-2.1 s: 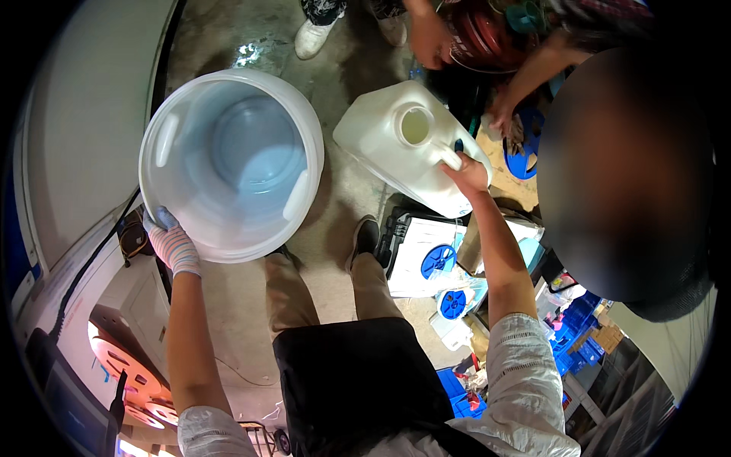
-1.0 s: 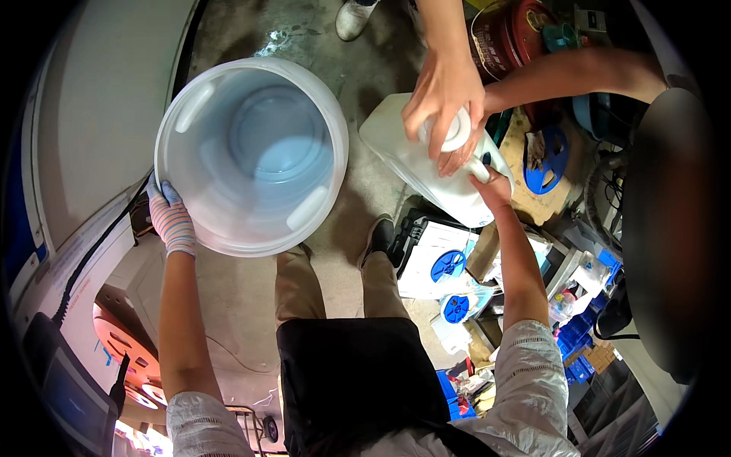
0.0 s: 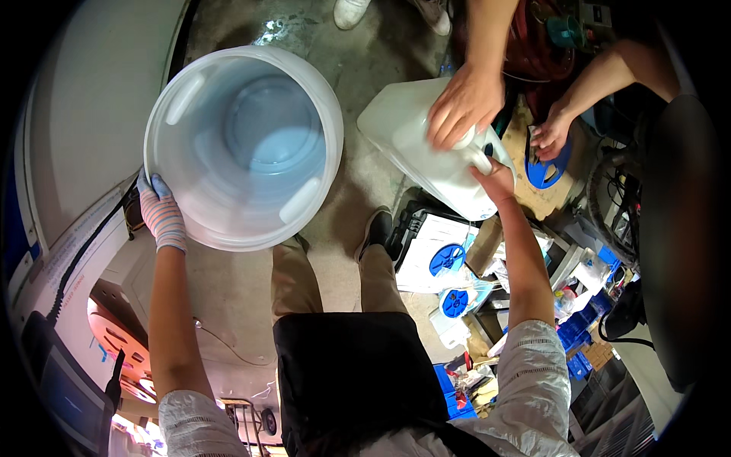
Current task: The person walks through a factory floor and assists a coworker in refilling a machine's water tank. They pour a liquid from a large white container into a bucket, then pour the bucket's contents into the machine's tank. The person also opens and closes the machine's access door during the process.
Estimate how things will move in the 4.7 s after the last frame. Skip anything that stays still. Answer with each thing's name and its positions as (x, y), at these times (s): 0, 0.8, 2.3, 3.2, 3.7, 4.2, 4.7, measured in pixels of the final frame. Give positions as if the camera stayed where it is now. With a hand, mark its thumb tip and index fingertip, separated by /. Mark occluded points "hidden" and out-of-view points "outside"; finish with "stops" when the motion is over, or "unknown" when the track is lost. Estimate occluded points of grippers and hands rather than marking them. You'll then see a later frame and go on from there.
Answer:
large translucent white bucket: (243, 147) hidden (251, 150) (241, 163) (226, 152) (249, 146) (230, 141)
white plastic jerrycan: (432, 146) (432, 150) (434, 152) (380, 200) (365, 202) (440, 159) (432, 164)
white round screw cap: (459, 133) (453, 129) (457, 131) hidden hidden (436, 136) (412, 134)
right hand: (469, 168)/(477, 161) (466, 171)/(474, 159) (472, 177)/(476, 172) (326, 269)/(332, 255) (313, 260)/(321, 249) (457, 191)/(463, 187) (428, 196)/(434, 186)

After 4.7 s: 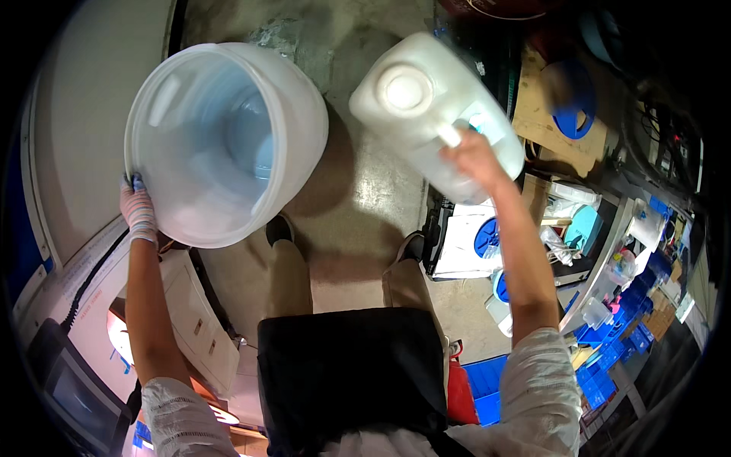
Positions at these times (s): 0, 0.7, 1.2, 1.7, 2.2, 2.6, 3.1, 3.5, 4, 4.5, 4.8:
large translucent white bucket: (224, 144) (187, 169) (197, 164) (180, 168) (179, 174) (198, 159) (189, 164) (187, 157) (171, 168) (202, 147) (202, 156)
white plastic jerrycan: (436, 117) (379, 174) (406, 110) (347, 183) (350, 205) (394, 112) (406, 70) (352, 148) (348, 187) (377, 120) (388, 74)
white round screw cap: (404, 89) (298, 228) (423, 60) (266, 230) (316, 152) (369, 85) outside (283, 183) (278, 259) (341, 126) (379, 35)
left hand: (135, 173)/(133, 171) (97, 180)/(94, 169) (110, 177)/(105, 163) (95, 183)/(90, 173) (92, 187)/(90, 180) (111, 174)/(109, 165) (101, 176)/(96, 167) (101, 172)/(96, 164) (85, 177)/(81, 169) (115, 173)/(108, 155) (112, 168)/(110, 160)
right hand: (441, 152)/(447, 143) (333, 249)/(342, 232) (449, 121)/(455, 120) (308, 269)/(309, 253) (311, 279)/(315, 263) (412, 138)/(422, 129) (451, 40)/(456, 29) (336, 227)/(338, 222) (317, 265)/(321, 250) (395, 159)/(398, 133) (428, 68)/(431, 50)

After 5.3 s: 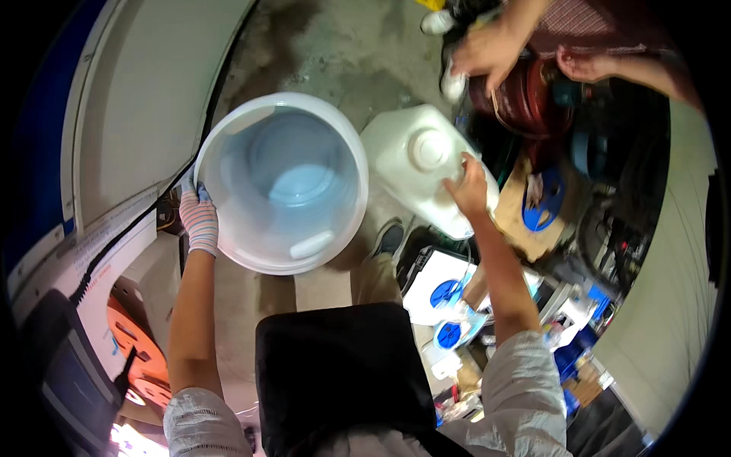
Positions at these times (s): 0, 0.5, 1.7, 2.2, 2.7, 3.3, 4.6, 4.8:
white round screw cap: (429, 149) (426, 153) (464, 160) (384, 250) (345, 274) (372, 281) hidden hidden
left hand: (198, 184)/(192, 167) (200, 187)/(193, 168) (207, 183)/(201, 166) (340, 252)/(336, 231) (326, 273)/(328, 256) (351, 278)/(357, 264) (314, 314)/(312, 301) (343, 277)/(345, 265)
right hand: (446, 181)/(461, 155) (428, 166)/(426, 136) (458, 180)/(461, 138) (380, 277)/(403, 238) (434, 180)/(435, 172) (389, 311)/(383, 306) (404, 286)/(410, 270) (469, 219)/(485, 199)

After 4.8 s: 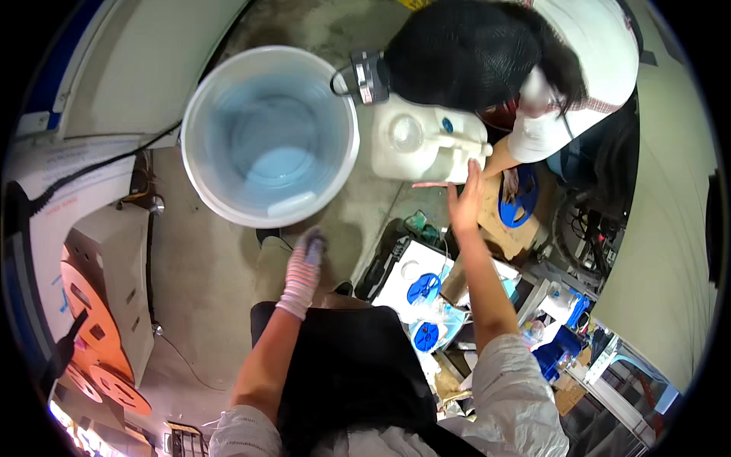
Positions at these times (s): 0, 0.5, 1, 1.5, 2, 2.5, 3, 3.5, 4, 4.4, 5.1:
large translucent white bucket: (271, 136) (271, 136) (271, 136) (271, 136) (271, 136) (271, 136) (246, 138) (241, 136) (242, 132) (239, 129) (234, 131)
white plastic jerrycan: (427, 139) (411, 147) (420, 160) (454, 182) (503, 151) (413, 155) (365, 148) (338, 128) (325, 135) (328, 138) (326, 148)
left hand: (317, 242)/(319, 231) (439, 175)/(440, 172) (448, 189)/(440, 176) (509, 227)/(490, 202) (559, 208)/(541, 154) (458, 170)/(459, 144) (183, 203)/(163, 203) (200, 217)/(168, 211) (205, 206)/(171, 205) (202, 201)/(168, 200) (181, 198)/(168, 202)
right hand: (450, 186)/(465, 164) (440, 165)/(438, 153) (437, 191)/(437, 184) (489, 218)/(489, 203) (525, 174)/(528, 158) (433, 144)/(446, 138) (392, 139)/(385, 122) (368, 118)/(336, 88) (337, 118)/(310, 93) (311, 114)/(291, 90) (276, 116)/(270, 91)

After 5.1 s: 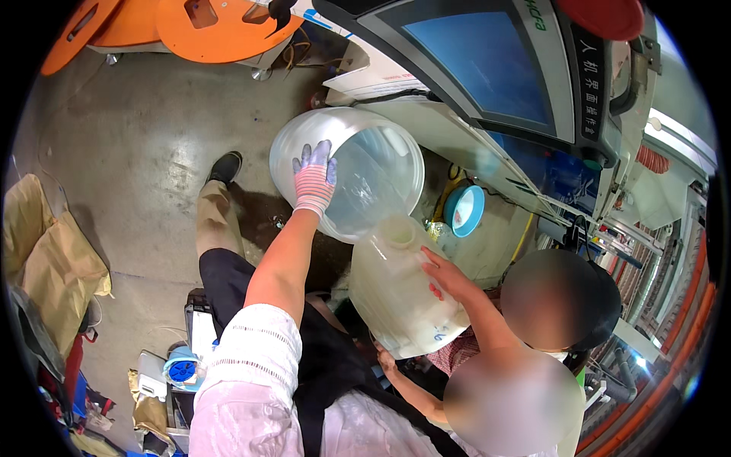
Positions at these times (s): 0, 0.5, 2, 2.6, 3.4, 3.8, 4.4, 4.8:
right hand: (424, 267)/(423, 249) (425, 264)/(423, 246) (427, 254)/(425, 241) (429, 252)/(427, 239) stops

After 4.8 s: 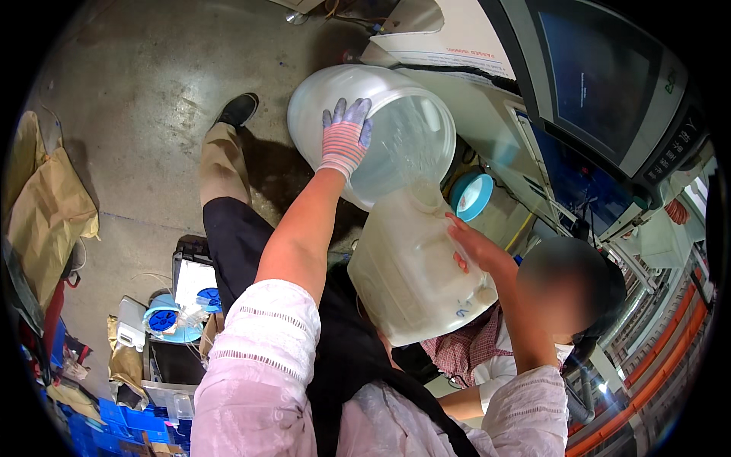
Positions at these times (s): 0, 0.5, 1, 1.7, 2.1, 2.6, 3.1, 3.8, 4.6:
white plastic jerrycan: (418, 265) (418, 264) (414, 264) (406, 257) (372, 244) (372, 242) (384, 244) (390, 246) (390, 246)
left hand: (369, 122)/(367, 103) (369, 122)/(367, 103) (367, 120)/(367, 101) (357, 110)/(357, 91) (358, 109)/(356, 89) (355, 103)/(349, 83) (347, 103)/(344, 83) (274, 132)/(258, 108) (329, 96)/(337, 76)
right hand: (450, 230)/(447, 219) (451, 228)/(447, 215) (448, 247)/(447, 229) (411, 273)/(420, 252) (373, 266)/(395, 241) (374, 273)/(382, 247) (382, 273)/(394, 255) (299, 284)/(304, 267) (378, 185)/(402, 181)

